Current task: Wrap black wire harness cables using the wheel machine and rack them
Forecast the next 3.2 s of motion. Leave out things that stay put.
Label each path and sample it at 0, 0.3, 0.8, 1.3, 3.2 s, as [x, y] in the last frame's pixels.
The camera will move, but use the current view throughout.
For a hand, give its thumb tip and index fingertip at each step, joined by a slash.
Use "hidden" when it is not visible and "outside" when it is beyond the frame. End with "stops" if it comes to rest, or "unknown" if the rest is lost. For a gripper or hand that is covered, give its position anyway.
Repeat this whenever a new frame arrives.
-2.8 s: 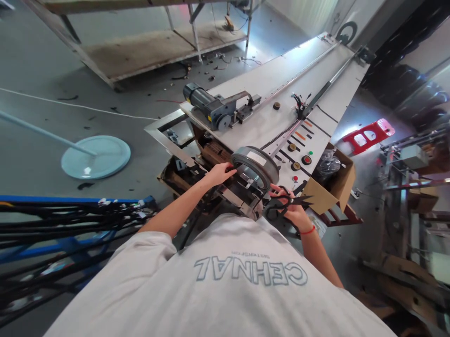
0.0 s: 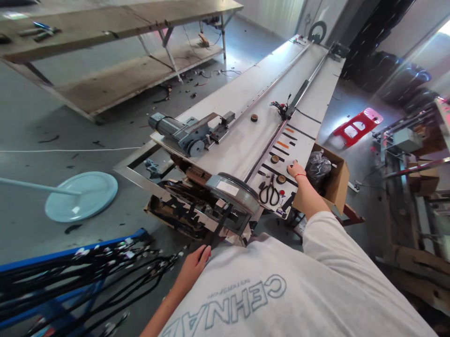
black wire harness with connectors: [215, 232] [222, 222] [218, 202] [222, 207] [205, 231]
left hand: [212, 248]/[208, 260] [220, 231]/[217, 241] [213, 202]/[217, 207] [222, 212]/[222, 216] [190, 271]/[187, 277]
right hand: [288, 167]/[293, 163] [289, 163]/[293, 161] [225, 214]/[225, 209] [227, 206]/[223, 200] [288, 184]/[297, 189]

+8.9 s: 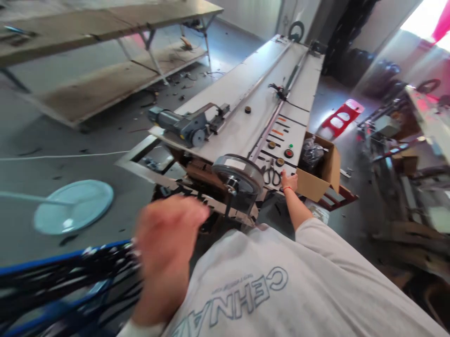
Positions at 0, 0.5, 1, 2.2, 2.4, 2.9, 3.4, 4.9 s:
black wire harness with connectors: [229, 201] [229, 201] [231, 205] [227, 200] [225, 199] [226, 207] [221, 209] [225, 201]

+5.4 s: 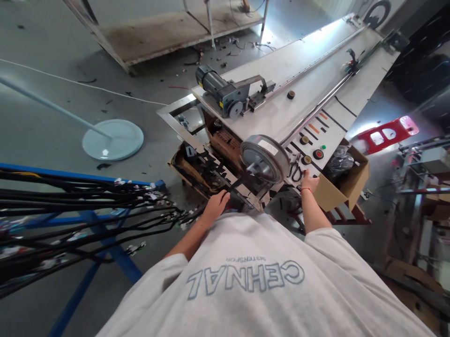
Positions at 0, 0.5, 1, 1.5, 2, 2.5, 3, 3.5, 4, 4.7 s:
black wire harness with connectors: [236, 184] [241, 182] [235, 186] [243, 179] [239, 188] [243, 179] [246, 179] [245, 179] [252, 176] [242, 162]
left hand: [230, 194]/[229, 201] [239, 188]/[237, 194] [229, 197]/[227, 199] [245, 182]/[243, 187] [243, 195]/[237, 201] [242, 184]/[241, 191] [246, 179]/[246, 187] [247, 169]/[250, 174] [255, 173]/[248, 167] [240, 160]/[234, 166]
right hand: [307, 169]/[314, 176] [307, 169]/[314, 177] [307, 169]/[313, 176] [307, 169]/[314, 176] [307, 169]/[313, 177] [307, 169]/[314, 177] [307, 169]/[314, 177] [282, 131]/[279, 134] unknown

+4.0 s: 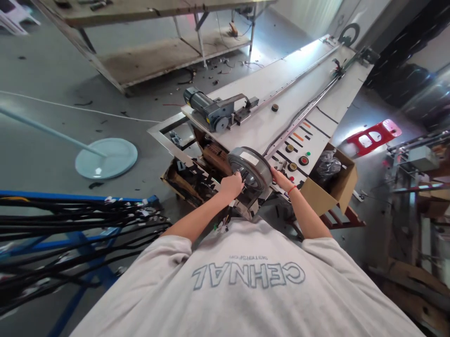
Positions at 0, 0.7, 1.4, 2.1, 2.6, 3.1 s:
black-handled scissors: [283, 171] [280, 183] [281, 185] [279, 180] stops
black wire harness with connectors: [240, 185] [230, 172] [228, 178] [228, 190] [209, 234] [225, 214]
left hand: [243, 183]/[237, 177] [228, 171]/[223, 177] [229, 173]/[220, 182] [224, 202]/[230, 201] [179, 254]/[176, 254] [228, 229]/[221, 229]

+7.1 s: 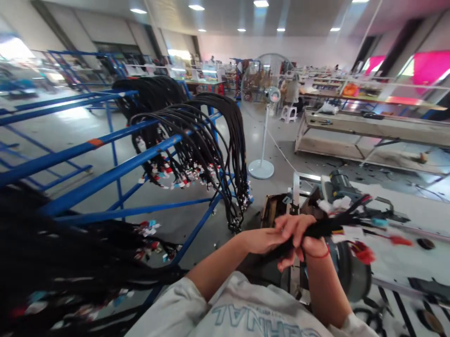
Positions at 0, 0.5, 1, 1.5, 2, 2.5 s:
black wire harness with red and white connectors: [309, 232] [339, 250] [278, 254] [311, 249] [328, 253] [316, 251]
left hand: [304, 240]/[299, 258] [331, 267]/[321, 266] [261, 241]/[249, 246] [300, 242]/[292, 248] [323, 246]/[321, 252] [317, 246]/[314, 251]
right hand: [302, 240]/[294, 242] [374, 231]/[374, 243] [316, 245]/[311, 259] [318, 256]/[327, 257] [374, 275]/[365, 288] [315, 266]/[310, 276]

